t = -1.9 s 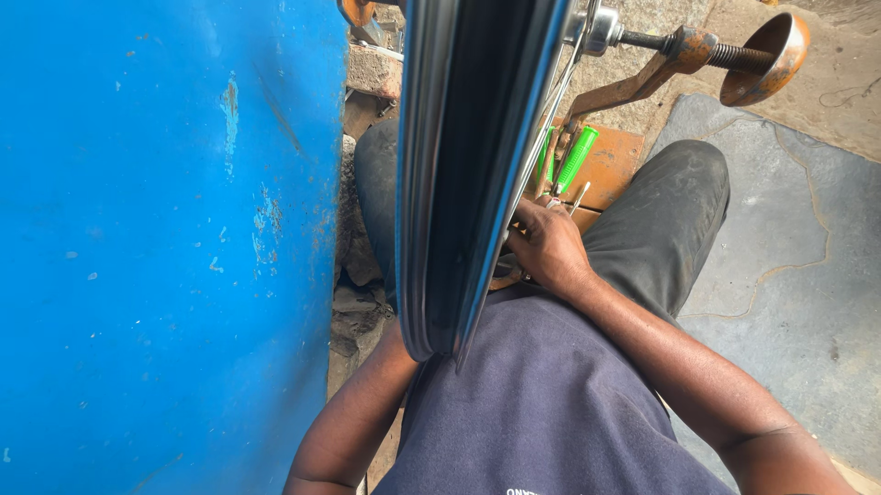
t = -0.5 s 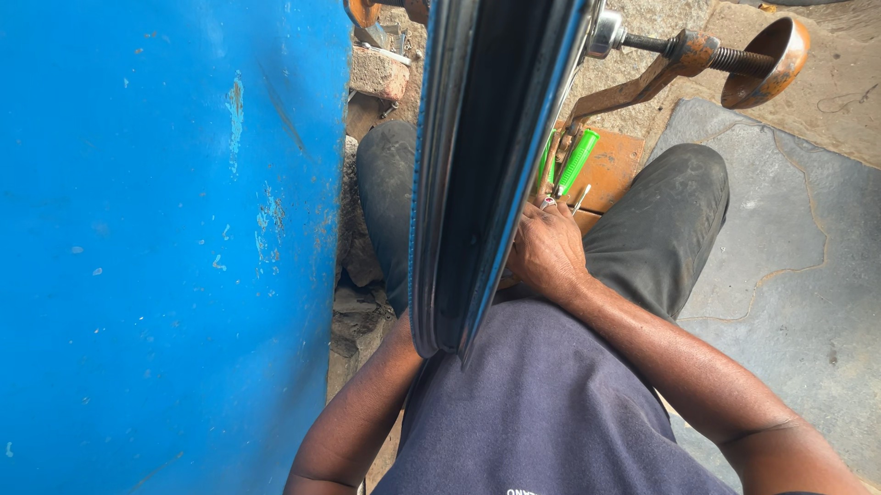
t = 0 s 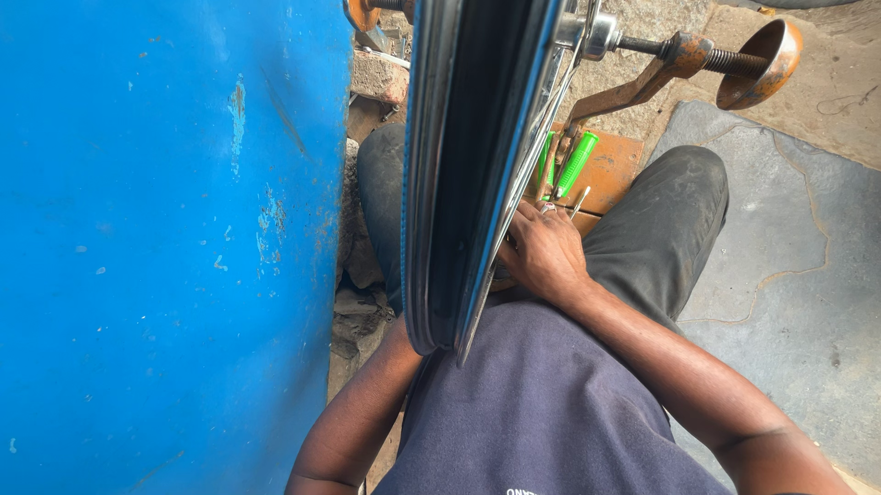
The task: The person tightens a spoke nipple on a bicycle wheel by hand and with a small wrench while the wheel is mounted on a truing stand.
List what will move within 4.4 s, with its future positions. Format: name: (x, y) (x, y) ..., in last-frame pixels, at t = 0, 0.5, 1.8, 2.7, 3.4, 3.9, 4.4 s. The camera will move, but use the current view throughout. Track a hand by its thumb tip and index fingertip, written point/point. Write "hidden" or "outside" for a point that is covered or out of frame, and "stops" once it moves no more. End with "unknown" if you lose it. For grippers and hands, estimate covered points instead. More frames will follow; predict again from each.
small round metal spoke wrench: hidden (551, 210) (576, 210) (576, 213) (575, 213) (564, 213) (517, 239)
left hand: (471, 272)/(473, 251) (441, 240)/(451, 212) (456, 281)/(453, 266) (448, 301)/(442, 290) (454, 296)/(438, 268) (461, 319)/(448, 282) (463, 343)/(450, 300)
right hand: (495, 243)/(503, 225) (557, 217)/(546, 188) (586, 225)/(581, 195) (585, 227)/(578, 198) (586, 225)/(577, 198) (572, 213)/(564, 200) (518, 233)/(513, 212)

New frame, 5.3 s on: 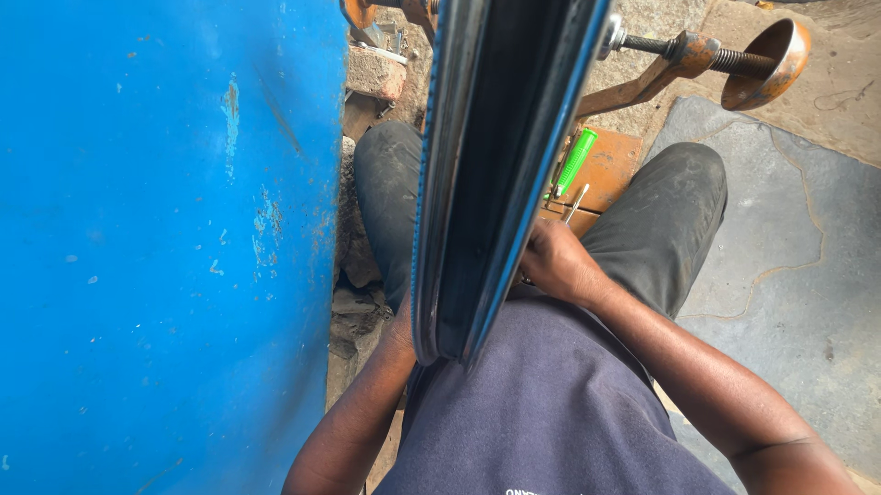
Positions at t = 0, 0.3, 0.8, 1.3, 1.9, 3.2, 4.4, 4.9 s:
left hand: (460, 281)/(470, 253) (464, 277)/(473, 249) (469, 282)/(478, 253) (471, 288)/(482, 259) (468, 295)/(480, 266) (473, 288)/(479, 257) (476, 288)/(468, 232) (486, 304)/(473, 220)
right hand: (506, 249)/(503, 240) (505, 249)/(507, 240) (513, 254)/(505, 248) (505, 255)/(501, 244) (503, 245)/(497, 234) (491, 280)/(488, 267) (495, 281)/(491, 261) (528, 225)/(525, 209)

